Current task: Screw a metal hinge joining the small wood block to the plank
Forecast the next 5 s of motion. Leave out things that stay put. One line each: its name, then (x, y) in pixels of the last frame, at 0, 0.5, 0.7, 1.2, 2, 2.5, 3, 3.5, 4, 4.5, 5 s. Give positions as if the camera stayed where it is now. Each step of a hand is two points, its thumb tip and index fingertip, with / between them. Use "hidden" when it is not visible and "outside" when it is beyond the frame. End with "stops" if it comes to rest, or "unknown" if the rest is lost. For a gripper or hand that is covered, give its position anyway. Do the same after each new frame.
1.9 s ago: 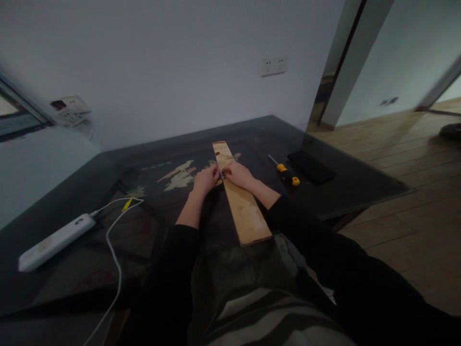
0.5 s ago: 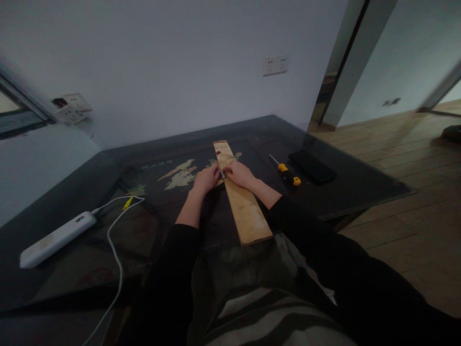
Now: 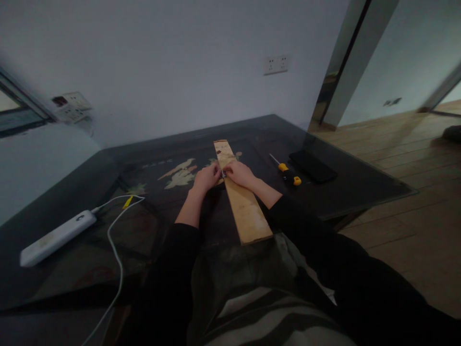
left hand: (220, 171)/(218, 173) (220, 169)/(219, 172) (220, 169)/(218, 173) (219, 171)/(218, 172) (219, 172)/(219, 172) (218, 171)/(219, 172) (220, 169)/(219, 172) (220, 172)/(219, 172) (215, 165)/(215, 169) (181, 178)/(181, 178) (181, 186)/(182, 184)

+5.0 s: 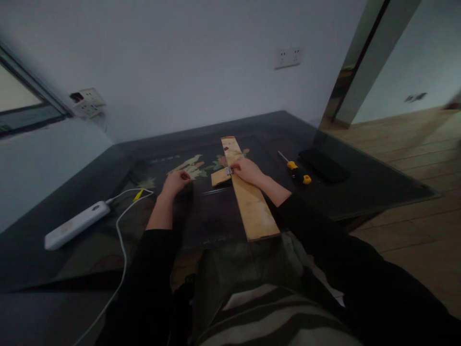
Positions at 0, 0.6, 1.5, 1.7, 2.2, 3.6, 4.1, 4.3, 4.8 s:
left hand: (189, 181)/(189, 179) (187, 182)/(187, 181) (224, 179)/(222, 168) (227, 180)/(224, 168) (226, 180)/(225, 170) (227, 178)/(221, 169) stops
right hand: (235, 168)/(230, 169) (236, 169)/(230, 169) (236, 168)/(230, 169) (235, 168)/(230, 168) (228, 171)/(227, 169) (223, 165)/(224, 168) stops

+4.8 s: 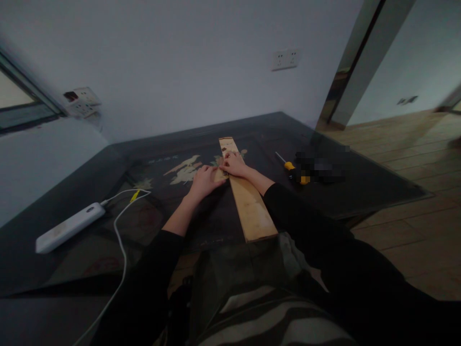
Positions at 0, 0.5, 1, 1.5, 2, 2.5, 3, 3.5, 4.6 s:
small wood block: (220, 175) (220, 175) (220, 176) (220, 176) (220, 176) (219, 179) (212, 179) (180, 175) (177, 178)
left hand: (224, 181)/(219, 170) (224, 180)/(217, 170) (224, 181)/(217, 172) (225, 181)/(216, 172) (224, 182)/(217, 171) (223, 185)/(217, 175) (216, 184)/(210, 171) (186, 177)/(177, 170) (226, 172)/(227, 178)

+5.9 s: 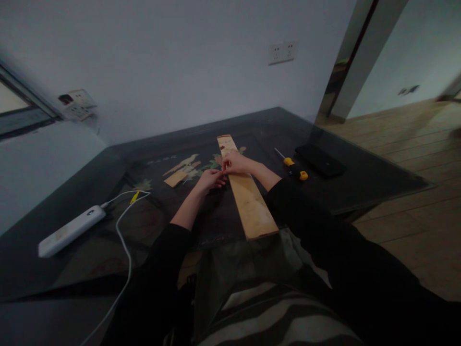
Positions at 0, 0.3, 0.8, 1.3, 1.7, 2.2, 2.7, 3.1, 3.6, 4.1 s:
left hand: (226, 172)/(226, 176) (226, 171)/(226, 175) (224, 172)/(223, 175) (227, 174)/(225, 176) (223, 174)/(224, 175) (220, 172)/(219, 163) (210, 170)/(210, 161) (188, 179)/(187, 180) (190, 181)/(188, 180) (192, 181)/(190, 180)
right hand: (224, 173)/(223, 171) (224, 172)/(223, 171) (224, 167)/(223, 167) (224, 163)/(223, 164) (223, 163)/(224, 163) (222, 167)/(221, 168) (217, 166)/(219, 166) (219, 164)/(221, 166) (220, 163)/(221, 165) (224, 160)/(225, 163)

